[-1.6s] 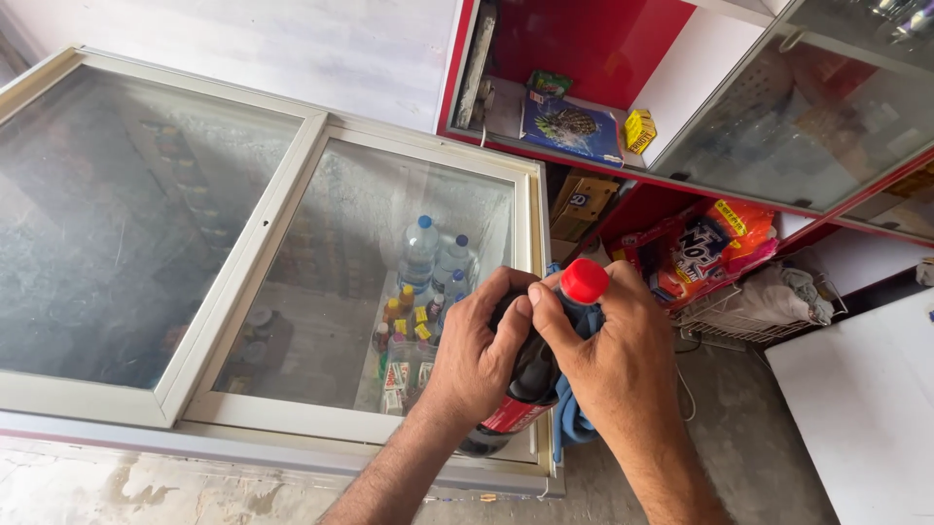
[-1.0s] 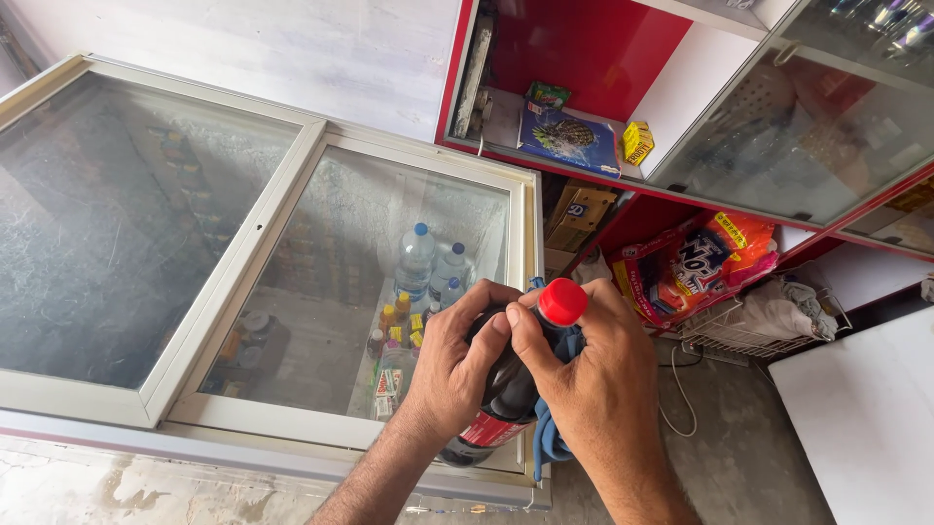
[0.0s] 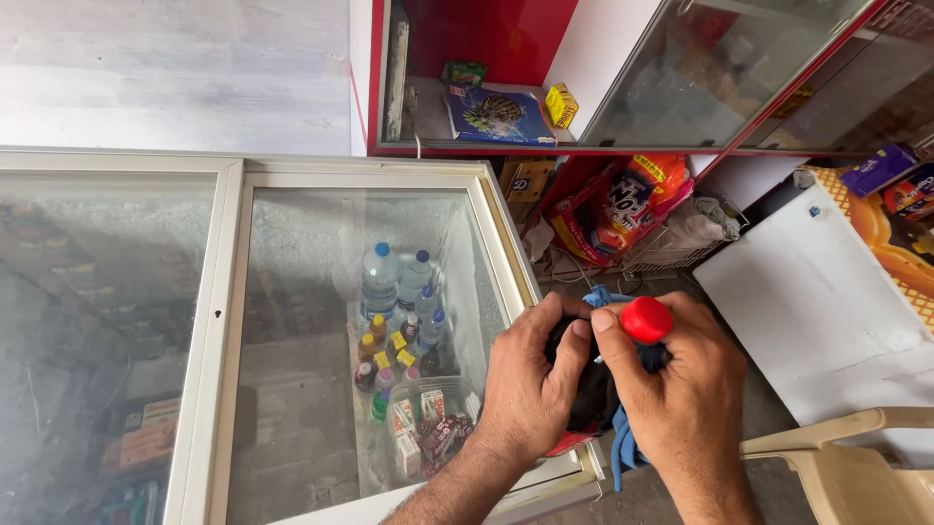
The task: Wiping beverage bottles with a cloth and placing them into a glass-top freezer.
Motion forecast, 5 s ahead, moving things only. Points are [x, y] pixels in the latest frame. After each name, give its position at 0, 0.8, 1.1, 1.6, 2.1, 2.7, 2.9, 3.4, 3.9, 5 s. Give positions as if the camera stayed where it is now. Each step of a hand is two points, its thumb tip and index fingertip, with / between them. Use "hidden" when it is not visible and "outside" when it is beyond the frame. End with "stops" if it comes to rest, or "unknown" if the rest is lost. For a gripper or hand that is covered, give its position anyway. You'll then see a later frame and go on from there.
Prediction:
large Coca-Cola bottle with red cap: [588, 386] [601, 333] [597, 329] [590, 326] [582, 325] [564, 303] [552, 290] [532, 255] [551, 266] [518, 264]
blue cloth: [625, 426] [642, 362] [639, 357] [632, 350] [631, 356] [614, 327] [596, 317] [571, 286] [582, 301] [558, 304]
white-framed sliding glass freezer lid: [372, 343] [372, 343] [372, 343] [372, 343] [372, 343] [372, 343] [372, 343] [372, 343] [365, 301] [248, 298]
left hand: [581, 325]/[584, 319] [587, 269]/[596, 270] [583, 263]/[592, 264] [578, 259]/[591, 258] [569, 260]/[587, 264] [531, 251]/[539, 280] [533, 257]/[534, 295] [523, 231]/[523, 265] [523, 283]/[536, 270] [412, 298]/[408, 303]
right hand: [600, 315]/[613, 318] [608, 259]/[628, 262] [605, 256]/[624, 257] [609, 250]/[619, 256] [592, 258]/[627, 239] [593, 226]/[620, 231] [578, 225]/[608, 232] [558, 217]/[591, 227] [570, 227]/[593, 238] [553, 211]/[577, 230]

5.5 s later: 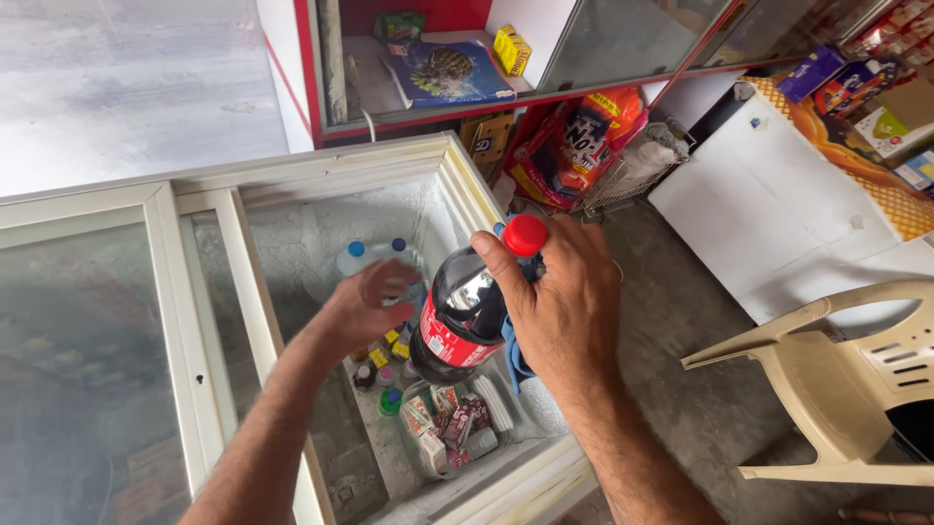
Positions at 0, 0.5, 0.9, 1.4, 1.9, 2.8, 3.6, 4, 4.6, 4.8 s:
large Coca-Cola bottle with red cap: [467, 306] [438, 301] [411, 312] [341, 273] [286, 216] [302, 274] [365, 352] [381, 391] [386, 414] [391, 419]
blue cloth: [517, 343] [478, 271] [444, 335] [394, 296] [336, 237] [345, 299] [419, 381] [438, 427] [450, 461] [453, 461]
left hand: [412, 309]/[415, 273] [474, 344]/[454, 242] [431, 351]/[417, 255] [365, 302]/[336, 225] [306, 246]/[275, 179] [302, 267]/[299, 248] [376, 348]/[371, 334] [394, 386]/[386, 375] [404, 413]/[391, 397] [406, 414]/[394, 398]
right hand: [476, 244]/[508, 244] [420, 249]/[460, 244] [385, 272]/[429, 260] [312, 244]/[356, 226] [262, 198]/[283, 173] [296, 269]/[291, 247] [359, 346]/[358, 327] [379, 392]/[381, 371] [386, 423]/[384, 397] [386, 421]/[387, 400]

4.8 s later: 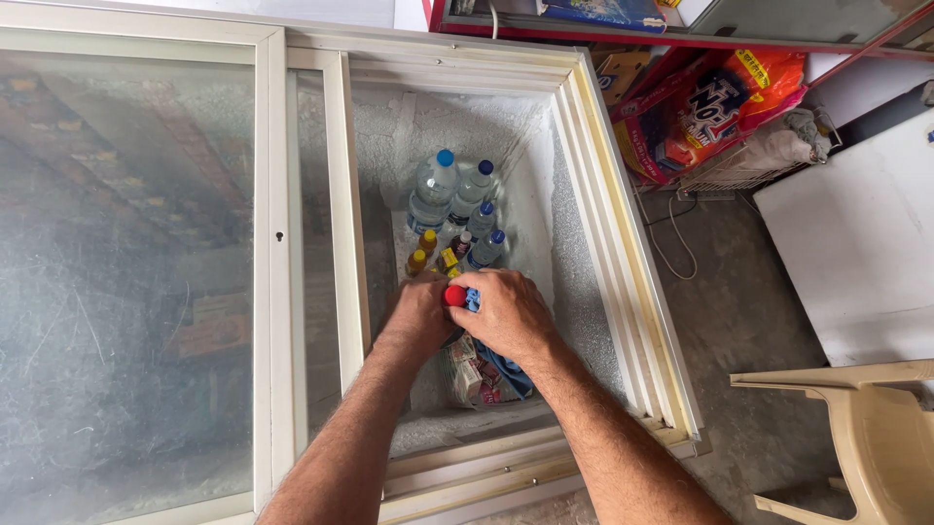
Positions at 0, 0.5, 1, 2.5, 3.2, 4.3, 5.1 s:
large Coca-Cola bottle with red cap: [450, 311] [429, 319] [406, 316] [392, 295] [390, 231] [391, 254] [390, 284]
blue cloth: [504, 365] [486, 370] [475, 371] [479, 400] [449, 383] [462, 377] [444, 363]
left hand: [462, 313]/[454, 295] [444, 319]/[438, 297] [428, 309]/[417, 287] [393, 199]/[394, 219] [409, 105]/[401, 145] [417, 224]/[397, 223] [397, 273]/[376, 260]
right hand: [451, 307]/[455, 290] [425, 317]/[432, 295] [417, 323]/[420, 289] [433, 360]/[445, 298] [396, 330]/[438, 267] [418, 330]/[440, 281] [413, 318]/[427, 280]

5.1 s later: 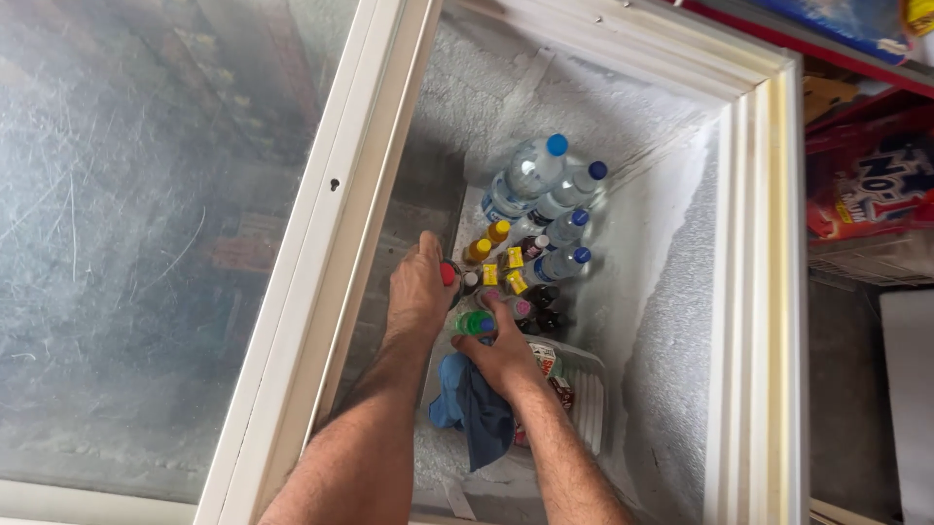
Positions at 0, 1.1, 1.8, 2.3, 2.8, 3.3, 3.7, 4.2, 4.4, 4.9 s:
large Coca-Cola bottle with red cap: [444, 289] [440, 299] [440, 301] [438, 300] [431, 304] [424, 307] stops
blue cloth: [474, 405] [462, 373] [459, 377] [459, 374] [461, 367] [494, 394] [527, 400] [465, 409] [449, 414] [472, 378]
white-framed sliding glass freezer lid: [146, 197] [146, 197] [146, 197] [146, 197] [146, 197] [146, 197] [146, 197] [36, 151] [48, 151] [36, 172]
left hand: [456, 276]/[437, 254] [438, 292]/[428, 269] [430, 297]/[429, 277] [427, 290]/[421, 278] [430, 283]/[418, 274] [481, 281]/[473, 281] [529, 280]/[508, 277] [485, 190]/[459, 140] [457, 182]/[428, 141] [426, 131]/[424, 118]
right hand: [457, 340]/[487, 296] [424, 332]/[442, 281] [423, 330]/[445, 281] [422, 327]/[444, 280] [425, 321]/[443, 284] [467, 332]/[463, 316] [548, 315]/[510, 326] [502, 286]/[455, 295] [475, 295]/[428, 252] [489, 275]/[451, 220]

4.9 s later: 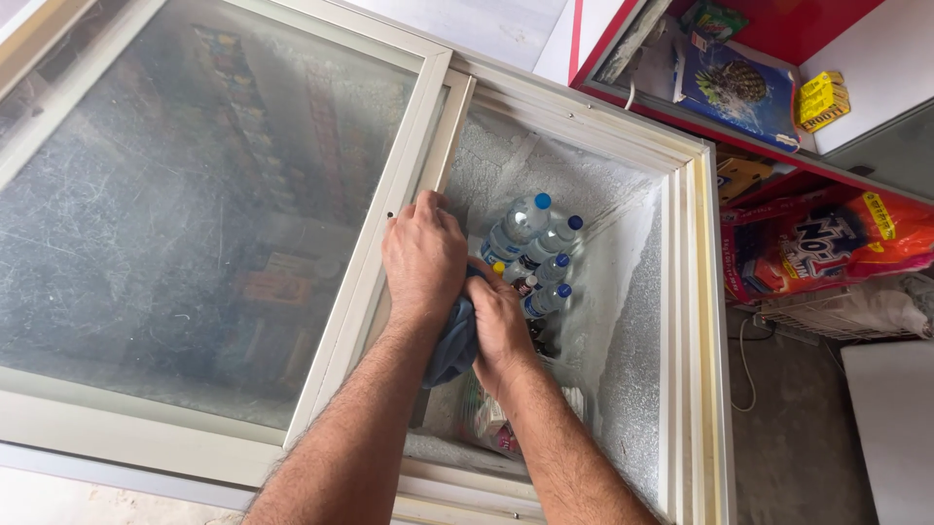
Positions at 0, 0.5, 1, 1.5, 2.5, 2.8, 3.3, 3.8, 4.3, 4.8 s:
blue cloth: [457, 335] [569, 372] [632, 385] [666, 417] [718, 408] [727, 419] [825, 412] [914, 367] [725, 360] [734, 364]
white-framed sliding glass freezer lid: [233, 226] [372, 250] [442, 272] [513, 289] [526, 288] [512, 297] stops
left hand: [441, 215]/[439, 209] [580, 257]/[575, 262] [658, 286]/[649, 287] [722, 303]/[701, 298] [743, 352]/[711, 357] [772, 345]/[725, 386] [820, 331]/[769, 377] [883, 290]/[847, 343] [699, 308]/[675, 301] [729, 307]/[720, 306]
right hand: [467, 279]/[450, 256] [592, 318]/[578, 294] [664, 344]/[659, 319] [681, 356]/[709, 345] [769, 366]/[767, 366] [782, 368]/[780, 368] [907, 351]/[870, 357] outside [780, 357]/[779, 324] [812, 347]/[822, 319]

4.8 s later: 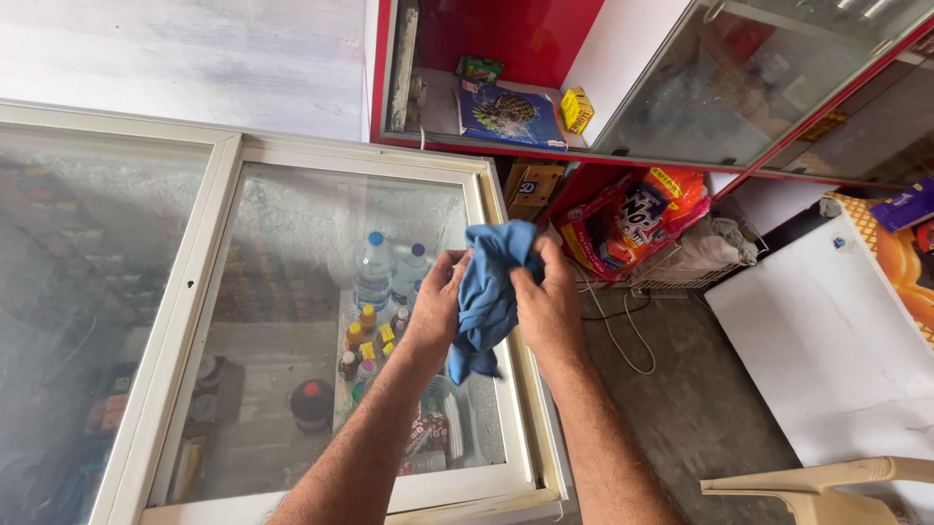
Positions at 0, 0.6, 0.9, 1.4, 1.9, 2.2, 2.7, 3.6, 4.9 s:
blue cloth: [487, 296] [459, 265] [436, 260] [363, 250] [274, 302] [97, 430] outside hidden hidden
left hand: [469, 256]/[479, 260] [458, 213]/[448, 204] [418, 200]/[412, 190] [338, 215]/[330, 202] [225, 261]/[208, 257] outside outside unknown
right hand: [514, 262]/[518, 241] [486, 235]/[490, 232] [432, 230]/[444, 220] [343, 207]/[350, 192] [257, 258]/[233, 283] [84, 431]/[51, 403] outside unknown

